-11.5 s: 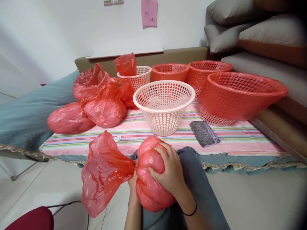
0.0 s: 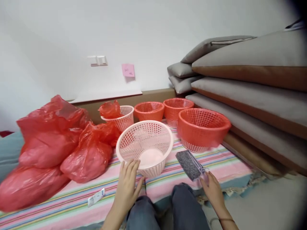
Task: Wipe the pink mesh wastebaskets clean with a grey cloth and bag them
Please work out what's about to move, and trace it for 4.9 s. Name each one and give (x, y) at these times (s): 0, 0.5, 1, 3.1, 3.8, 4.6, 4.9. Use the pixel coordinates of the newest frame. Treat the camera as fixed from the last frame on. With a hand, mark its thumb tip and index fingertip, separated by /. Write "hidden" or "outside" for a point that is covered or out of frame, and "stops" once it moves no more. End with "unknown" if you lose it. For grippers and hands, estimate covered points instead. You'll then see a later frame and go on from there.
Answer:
pink mesh wastebasket: (146, 148) (162, 175) (182, 187) (161, 146) (157, 148) stops
grey cloth with purple trim: (190, 165) (209, 168) hidden (153, 149) (153, 151) (159, 147) (161, 150)
left hand: (142, 177)/(142, 162) (165, 228)/(168, 220) outside (140, 153)/(139, 152) (148, 157)/(145, 155) (154, 152)/(151, 149) (156, 152)/(163, 153)
right hand: (201, 177)/(203, 173) (196, 166)/(195, 165) (248, 222)/(253, 210) (158, 149)/(155, 148) (156, 154)/(154, 150) (169, 149)/(167, 141) (168, 148)/(165, 144)

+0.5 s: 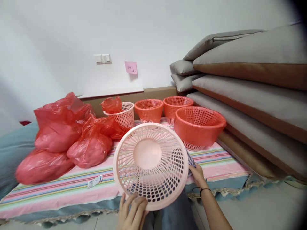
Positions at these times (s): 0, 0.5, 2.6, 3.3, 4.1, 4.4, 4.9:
pink mesh wastebasket: (150, 165) (166, 177) (156, 141) (151, 142) stops
grey cloth with purple trim: (191, 161) outside (144, 142) (145, 144) (150, 141) (150, 143) (136, 193)
left hand: (145, 208)/(149, 202) outside/(163, 228) (135, 146)/(135, 145) (141, 149)/(138, 147) (149, 146)/(147, 144) (150, 146)/(157, 147) (142, 207)/(144, 190)
right hand: (186, 162)/(187, 161) (217, 209)/(225, 201) (153, 143)/(150, 142) (151, 148)/(150, 145) (162, 143)/(162, 136) (160, 143)/(158, 139) (173, 191)/(172, 180)

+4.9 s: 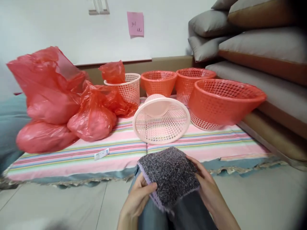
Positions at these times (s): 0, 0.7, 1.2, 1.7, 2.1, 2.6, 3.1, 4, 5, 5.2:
grey cloth with purple trim: (168, 177) (170, 200) (165, 191) (167, 191) (166, 192) (167, 192) (166, 192) (168, 196) (157, 203) (154, 203)
left hand: (157, 184)/(155, 166) (130, 192)/(122, 175) (139, 215)/(140, 206) (132, 208)/(137, 202) (129, 226)/(136, 219) outside/(135, 223) (161, 195)/(162, 179) (128, 198)/(124, 180) (130, 212)/(129, 200) (130, 213)/(128, 198)
right hand: (189, 168)/(187, 157) (213, 191)/(208, 179) (207, 210)/(201, 200) (212, 201)/(203, 199) (217, 213)/(209, 211) (223, 221)/(211, 218) (172, 191)/(167, 176) (214, 195)/(208, 177) (169, 211)/(161, 181) (164, 209)/(157, 181)

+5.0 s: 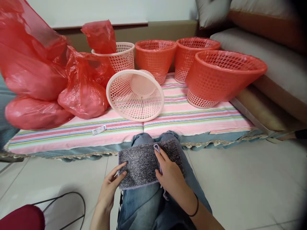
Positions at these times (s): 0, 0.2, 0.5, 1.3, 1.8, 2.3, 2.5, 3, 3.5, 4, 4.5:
grey cloth with purple trim: (150, 164) (147, 164) (144, 165) (158, 158) (163, 161) (163, 171) (165, 170) (155, 172) (150, 161) (135, 165) (133, 165)
left hand: (127, 171)/(126, 164) (127, 171)/(125, 162) (125, 171)/(123, 160) (170, 181)/(171, 156) (161, 168)/(164, 153) unknown
right hand: (160, 169)/(154, 149) (156, 168)/(151, 148) (151, 169)/(146, 151) (169, 161)/(164, 153) (172, 159)/(176, 147) (175, 166)/(173, 165) (174, 171)/(172, 154) (166, 159)/(165, 149) (164, 156)/(158, 150) (162, 154)/(163, 144) (157, 151)/(159, 141)

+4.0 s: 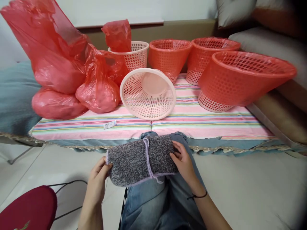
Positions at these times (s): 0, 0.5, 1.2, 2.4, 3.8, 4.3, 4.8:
pink mesh wastebasket: (148, 93) (148, 93) (148, 93) (148, 93) (148, 93) (152, 94) (174, 113)
grey cloth with purple trim: (143, 160) (140, 160) (137, 160) (157, 155) hidden hidden (183, 137)
left hand: (113, 162)/(113, 161) (114, 162)/(113, 165) (112, 160)/(112, 161) (158, 153)/(162, 148) (132, 118)/(126, 117) (135, 106)/(135, 108) (154, 131)/(153, 139)
right hand: (170, 153)/(171, 143) (165, 149)/(167, 141) (148, 161)/(149, 158) (168, 150)/(167, 141) unknown

